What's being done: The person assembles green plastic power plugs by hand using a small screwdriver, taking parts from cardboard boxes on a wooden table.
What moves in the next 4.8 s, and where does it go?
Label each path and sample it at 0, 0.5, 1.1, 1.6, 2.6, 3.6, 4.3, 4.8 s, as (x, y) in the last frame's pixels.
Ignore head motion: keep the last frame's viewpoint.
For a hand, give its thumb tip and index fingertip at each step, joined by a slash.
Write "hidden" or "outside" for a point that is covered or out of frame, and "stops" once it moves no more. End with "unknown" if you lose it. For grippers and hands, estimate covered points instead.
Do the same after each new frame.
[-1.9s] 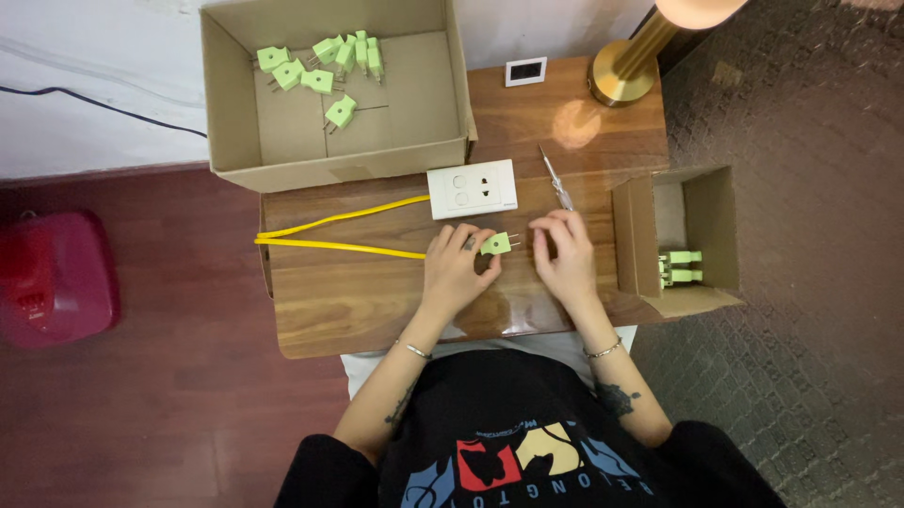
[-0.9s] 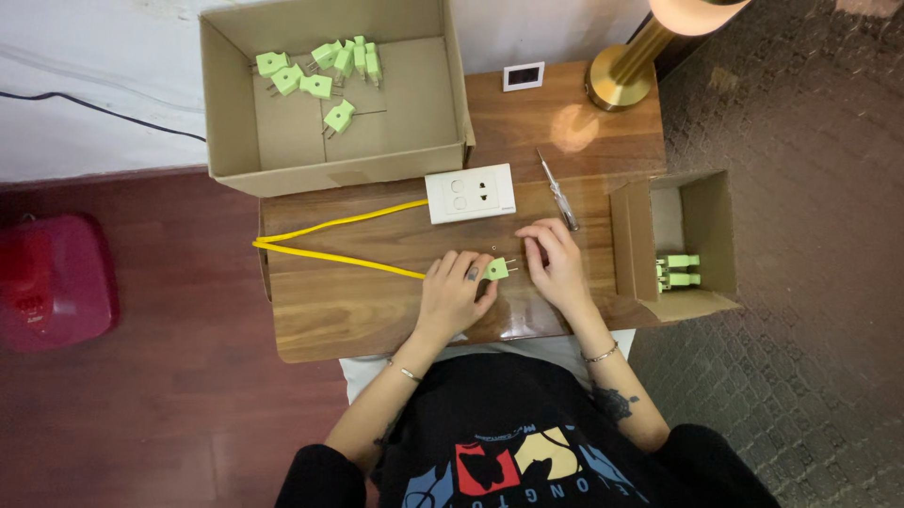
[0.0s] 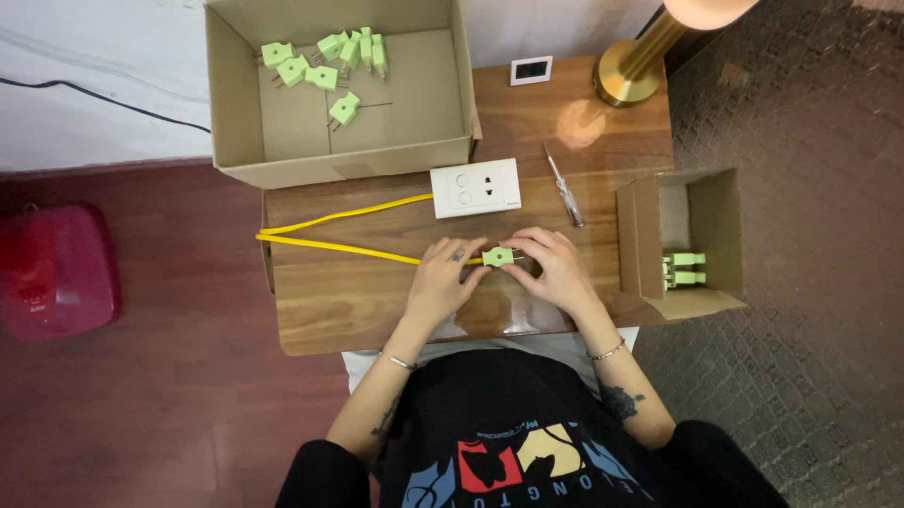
green plug cover: hidden hidden (499, 257) (508, 238) (508, 233) (513, 227) stops
left hand: (486, 269)/(487, 243) (474, 265)/(477, 262) stops
right hand: (501, 267)/(503, 246) (502, 269)/(501, 245) (503, 270)/(502, 246) (511, 253)/(512, 227) (519, 238)/(510, 229) (522, 240)/(518, 229) (522, 257)/(522, 255) (533, 249)/(533, 249)

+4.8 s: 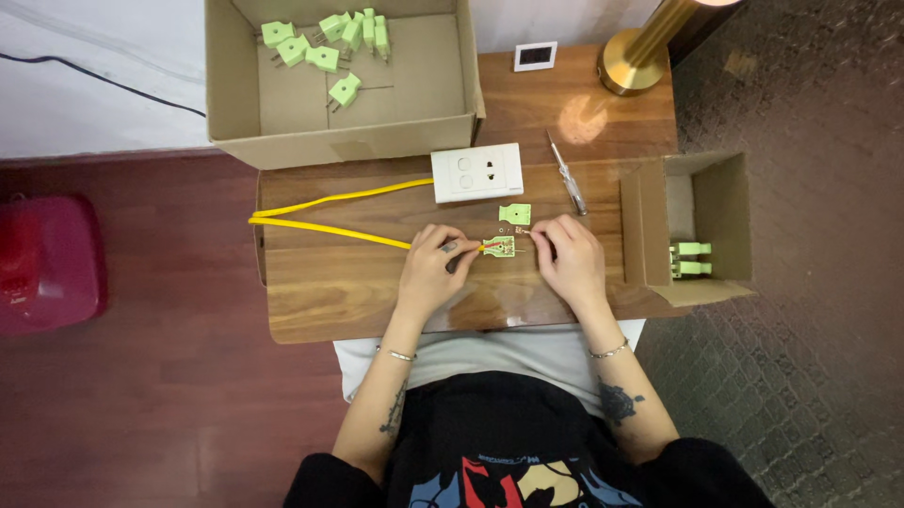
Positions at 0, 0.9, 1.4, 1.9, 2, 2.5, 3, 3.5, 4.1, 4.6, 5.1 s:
left hand: (475, 252)/(477, 249) (477, 253)/(476, 249) (475, 253)/(476, 249) (476, 252)/(476, 248) (476, 252)/(476, 248) (470, 256)/(477, 250) (467, 251)/(480, 249) (456, 241)/(466, 243) (471, 225)/(483, 223) (457, 230)/(471, 223) (505, 254)/(499, 232)
right hand: (535, 235)/(535, 235) (522, 255)/(522, 248) (525, 251)/(524, 246) (535, 242)/(535, 239) (534, 242)/(533, 239) (514, 253)/(513, 237) stops

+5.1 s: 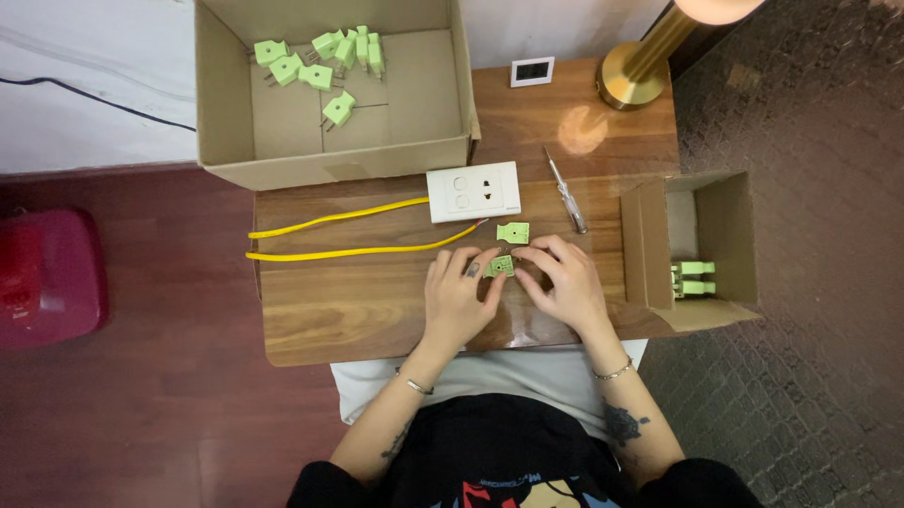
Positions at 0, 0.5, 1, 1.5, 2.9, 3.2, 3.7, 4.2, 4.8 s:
metal plug prong: hidden (522, 256) (524, 257) (522, 257) (516, 271) stops
right hand: (516, 272)/(516, 256) (538, 264)/(523, 257) (537, 263)/(532, 259) (532, 262)/(531, 258) (520, 270)/(518, 270) (520, 271)/(518, 269) (520, 273)/(517, 271) (531, 261)/(531, 257) (536, 256)/(535, 255)

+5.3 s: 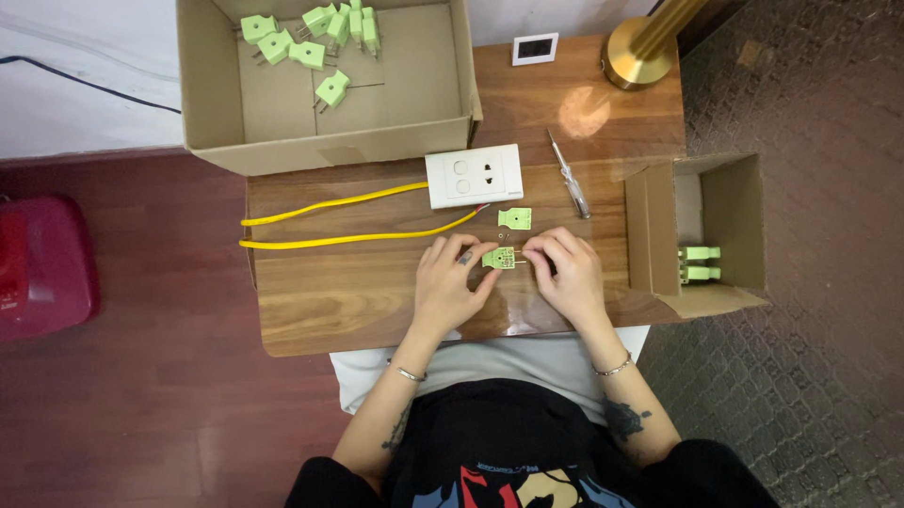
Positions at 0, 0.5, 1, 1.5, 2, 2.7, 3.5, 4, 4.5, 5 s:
green plug cover: (514, 217) (514, 217) (514, 217) (514, 219) (520, 219) (526, 217) (523, 232) (509, 250) (503, 253) (503, 256)
right hand: (525, 251)/(527, 251) (527, 251)/(522, 249) (530, 257)/(513, 254) (531, 231)/(520, 213) (526, 234)/(524, 216) (539, 225)/(539, 207) (523, 248)/(533, 223) (514, 263)/(516, 239) (509, 268)/(512, 246) (508, 270)/(511, 247)

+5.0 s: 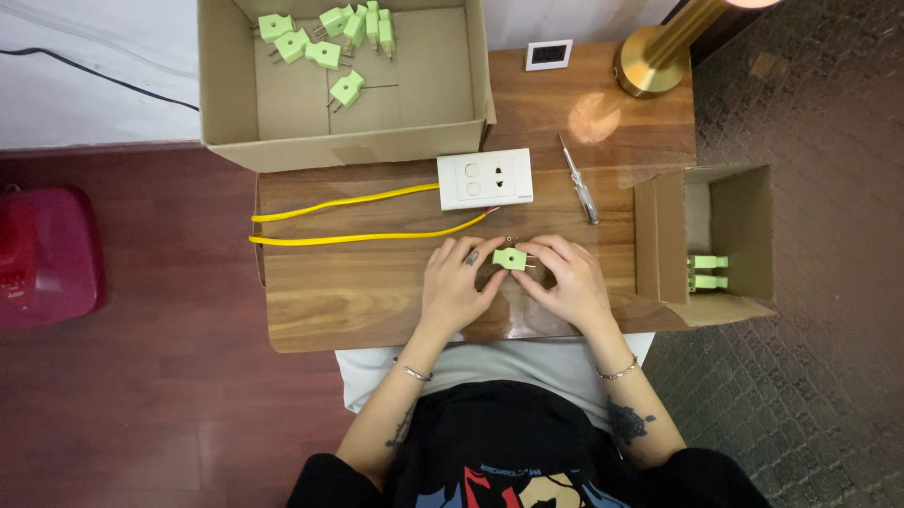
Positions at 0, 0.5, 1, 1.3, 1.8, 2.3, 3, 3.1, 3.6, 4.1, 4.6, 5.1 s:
left hand: (503, 274)/(502, 242) (504, 273)/(504, 242) (501, 266)/(497, 257) (505, 270)/(503, 260) (501, 273)/(502, 258) (489, 261)/(505, 244) (484, 255)/(485, 252) (485, 255)/(484, 252) (485, 259)/(483, 248) (483, 256)/(482, 254) (502, 262)/(502, 259) (508, 262)/(509, 260)

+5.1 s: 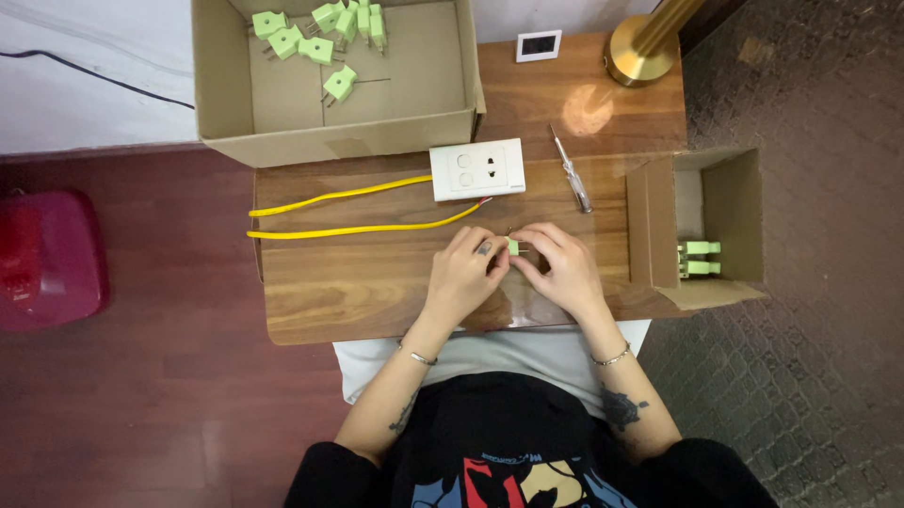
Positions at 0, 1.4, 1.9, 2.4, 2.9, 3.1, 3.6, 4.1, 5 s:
green plug body: (511, 247) (507, 251) (492, 226) stops
left hand: (502, 254)/(502, 251) (497, 263)/(502, 246) (490, 239)/(489, 226) stops
right hand: (514, 258)/(513, 239) (521, 256)/(520, 235) (526, 239)/(522, 231) (516, 228)/(510, 229) (513, 230)/(512, 230) (515, 228)/(513, 230) (502, 233)/(505, 231) stops

